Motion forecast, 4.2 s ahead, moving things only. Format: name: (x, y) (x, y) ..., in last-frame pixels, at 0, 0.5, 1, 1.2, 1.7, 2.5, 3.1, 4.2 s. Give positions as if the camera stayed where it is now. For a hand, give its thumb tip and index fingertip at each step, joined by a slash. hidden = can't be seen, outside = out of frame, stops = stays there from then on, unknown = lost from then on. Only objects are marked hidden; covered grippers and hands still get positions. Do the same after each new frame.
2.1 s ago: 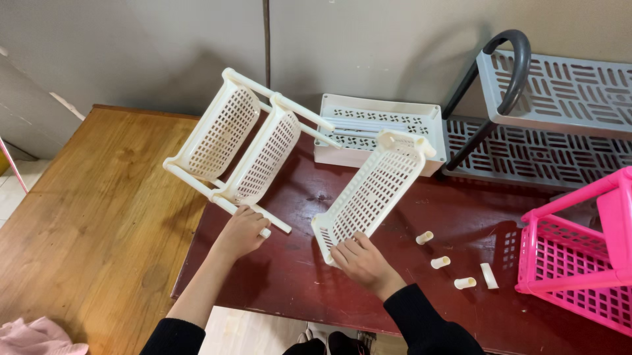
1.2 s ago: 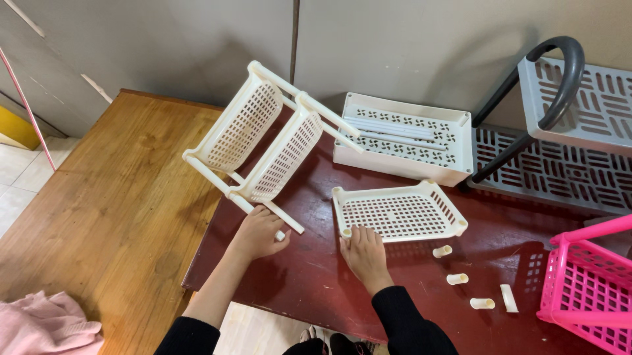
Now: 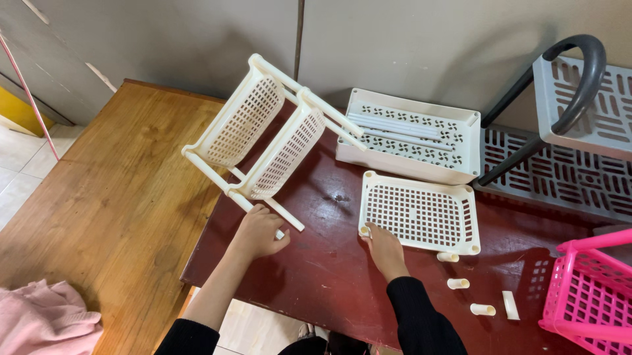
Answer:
cream two-tier plastic rack: (263, 136) (263, 136) (257, 135) (257, 136) (255, 141) (261, 161) (248, 165) (250, 163)
cream plastic rod: (340, 118) (337, 119) (329, 121) (309, 112) (285, 123) (321, 150) (314, 148) (336, 148)
cream plastic rod: (347, 137) (346, 137) (346, 138) hidden hidden hidden (326, 205) (333, 211)
cream plastic rod: (285, 215) (286, 215) (284, 213) (283, 214) (281, 220) (254, 259) hidden hidden
cream plastic rod: (257, 214) (259, 216) (254, 221) (254, 224) (245, 224) (219, 238) (206, 238) (203, 234)
left hand: (287, 232)/(275, 233) (287, 233)/(276, 233) (281, 238)/(270, 239) (282, 240)/(271, 243) (280, 240)/(266, 246) (294, 190)/(277, 172) (280, 192)/(267, 175) (299, 187)/(280, 181)
right hand: (363, 236)/(368, 225) (364, 235)/(369, 225) (347, 173)/(372, 152) (312, 126)/(338, 101) (313, 128)/(334, 143) (337, 161)/(336, 186) (320, 166)/(322, 189) (328, 172)/(325, 192)

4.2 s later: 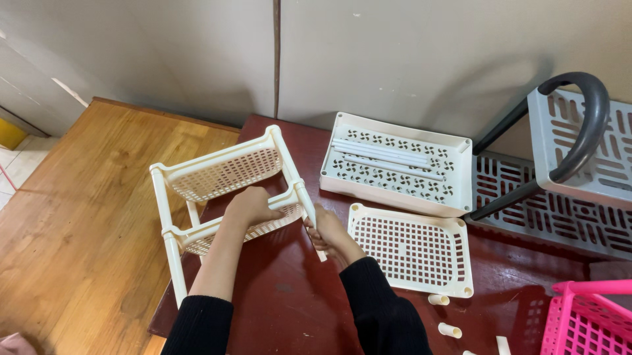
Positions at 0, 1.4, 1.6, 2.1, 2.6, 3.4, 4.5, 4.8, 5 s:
cream two-tier plastic rack: (230, 192) (233, 191) (231, 192) (235, 194) (281, 174) (260, 187) stops
cream plastic rod: (310, 211) (367, 240) (396, 237) (401, 295) stops
cream plastic rod: (318, 244) (313, 241) (315, 239) (320, 245) (352, 240) (315, 248) (306, 252) (305, 256) (306, 251)
cream plastic rod: hidden hidden hidden (211, 267) (292, 270) (309, 288) (291, 288) stops
cream plastic rod: (177, 273) (169, 273) (171, 275) (168, 274) (227, 289) (241, 293) (226, 291) stops
left hand: (282, 219)/(263, 211) (280, 220)/(262, 212) (281, 219)/(262, 197) (269, 213)/(264, 193) (275, 214)/(249, 206) (284, 189)/(275, 184) (287, 191)/(267, 197) stops
right hand: (314, 200)/(310, 223) (363, 226)/(346, 239) (375, 247)/(388, 224) (377, 251)/(379, 241) (345, 207)/(338, 216) (308, 208)/(303, 228) (306, 217)/(302, 243) (308, 215)/(298, 246) (298, 215)/(306, 237)

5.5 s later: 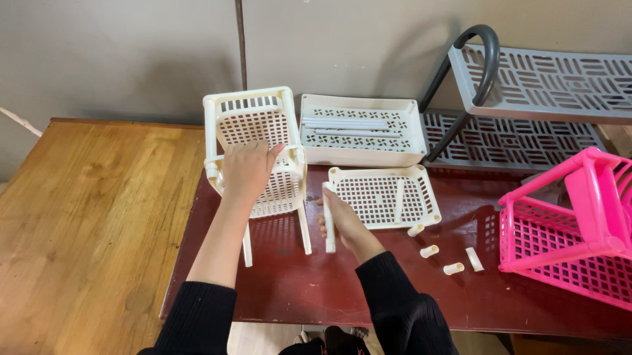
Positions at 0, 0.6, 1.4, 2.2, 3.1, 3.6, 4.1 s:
cream two-tier plastic rack: (255, 150) (254, 154) (267, 177) (261, 180) (261, 181) (266, 179) (266, 185)
cream plastic rod: (329, 217) (371, 196) (367, 189) stops
cream plastic rod: (304, 231) (303, 238) (335, 218) (332, 220) (332, 219) (333, 219) (339, 222)
cream plastic rod: (247, 245) (244, 249) (325, 241) (325, 236) (325, 238) (329, 236) (334, 238)
left hand: (280, 146)/(263, 159) (283, 152)/(263, 166) (191, 182)/(194, 181) (299, 199)/(283, 194) (300, 201)/(287, 189) (302, 200)/(288, 192) (302, 205)/(290, 194)
right hand: (328, 191)/(318, 206) (370, 197)/(380, 176) (330, 184)/(327, 203) (325, 190)/(326, 214) (327, 186)/(326, 212) (335, 188)/(327, 212) (329, 193)/(332, 218)

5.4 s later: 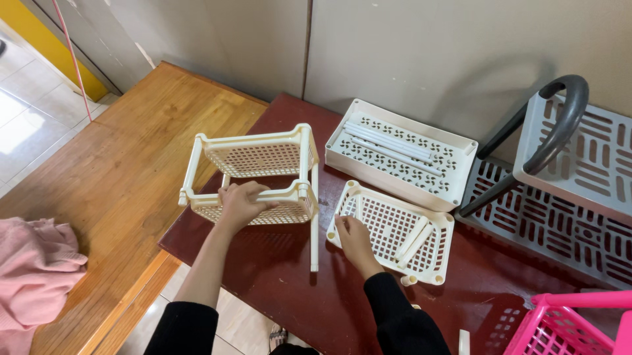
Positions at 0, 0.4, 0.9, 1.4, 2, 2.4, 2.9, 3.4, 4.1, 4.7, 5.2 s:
cream two-tier plastic rack: (252, 177) (269, 153) (266, 158) (266, 155) (265, 154) (265, 154) (263, 154) (266, 154) (237, 156) (238, 154) (260, 140)
cream plastic rod: (314, 244) (340, 203) (317, 203) (313, 193) (315, 204) (315, 204) (317, 201) (318, 210) (352, 221) (378, 220) hidden
left hand: (281, 207)/(269, 192) (254, 185)/(255, 173) (286, 149)/(278, 148) (289, 142)/(273, 171) (275, 141)/(270, 171) (275, 145)/(270, 170) (275, 146)/(272, 173) (276, 149)/(270, 175) (246, 143)/(244, 171) (244, 138)/(239, 165) (251, 141)/(242, 162)
right hand: (337, 219)/(339, 224) (337, 183)/(328, 192) (317, 179)/(307, 194) (308, 179)/(303, 199) (319, 182)/(302, 203) (319, 186)/(304, 208) (310, 191)/(322, 210) (321, 191)/(311, 218) (345, 222)/(355, 222) (378, 235)/(393, 214) (374, 216)/(384, 203)

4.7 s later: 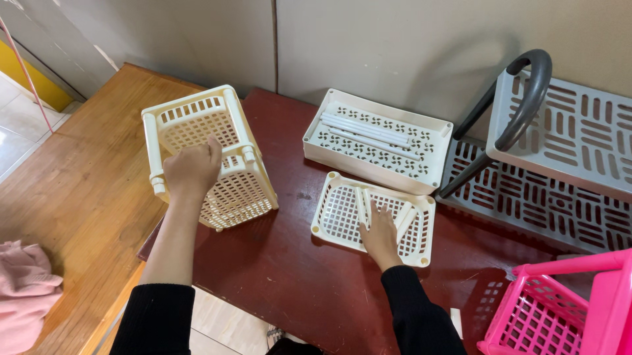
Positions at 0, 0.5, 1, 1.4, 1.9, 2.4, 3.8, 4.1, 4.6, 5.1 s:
cream two-tier plastic rack: (207, 155) (229, 138) (221, 126) (250, 149) (273, 134) (279, 156) (266, 168) (270, 175) (275, 183) (279, 184)
cream plastic rod: (360, 209) hidden hidden hidden hidden hidden (376, 225) stops
left hand: (212, 138)/(210, 166) (219, 141)/(212, 163) (176, 133)/(169, 151) (186, 130)/(184, 146) (225, 137)/(203, 102) (226, 174)/(212, 147) (208, 178)/(206, 161) (216, 176)/(218, 164) (227, 186)/(230, 180) (230, 186)/(231, 184)
right hand: (361, 224)/(374, 201) (355, 205)/(364, 192) (264, 153)/(293, 107) (270, 142)/(273, 121) (279, 148)/(275, 118) (240, 168)/(238, 165) (218, 179)/(217, 173) (222, 183)/(221, 179) (218, 185)/(215, 171) (223, 189)/(213, 167)

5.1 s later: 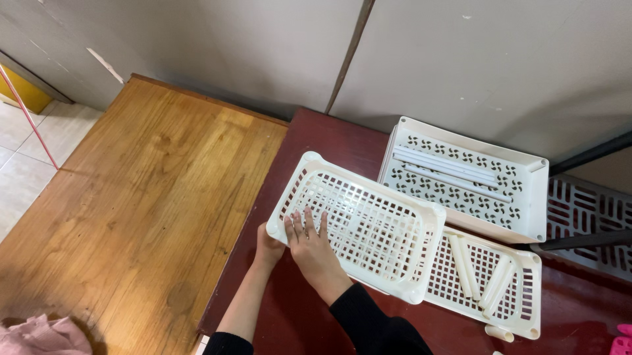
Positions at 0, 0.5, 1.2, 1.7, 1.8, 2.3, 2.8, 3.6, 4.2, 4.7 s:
cream two-tier plastic rack: (355, 227) (356, 229) (353, 226) (353, 227) (351, 225) (347, 224) (345, 219) (346, 218) (336, 212) (333, 206)
left hand: (290, 225)/(290, 222) (289, 223)/(290, 215) (286, 223)/(254, 204) (368, 259)/(387, 241) (370, 255)/(387, 237) (368, 255)/(386, 240) (365, 251)/(391, 220) (349, 239)/(383, 215) (349, 219)/(384, 199) (327, 223)/(357, 198)
right hand: (299, 240)/(288, 216) (330, 258)/(340, 228) (370, 283)/(437, 253) (380, 283)/(435, 250) (384, 284)/(436, 253) (384, 270)/(383, 260) (404, 258)/(404, 262) (390, 253)/(386, 254) (380, 237)/(380, 243) (378, 218)/(384, 221)

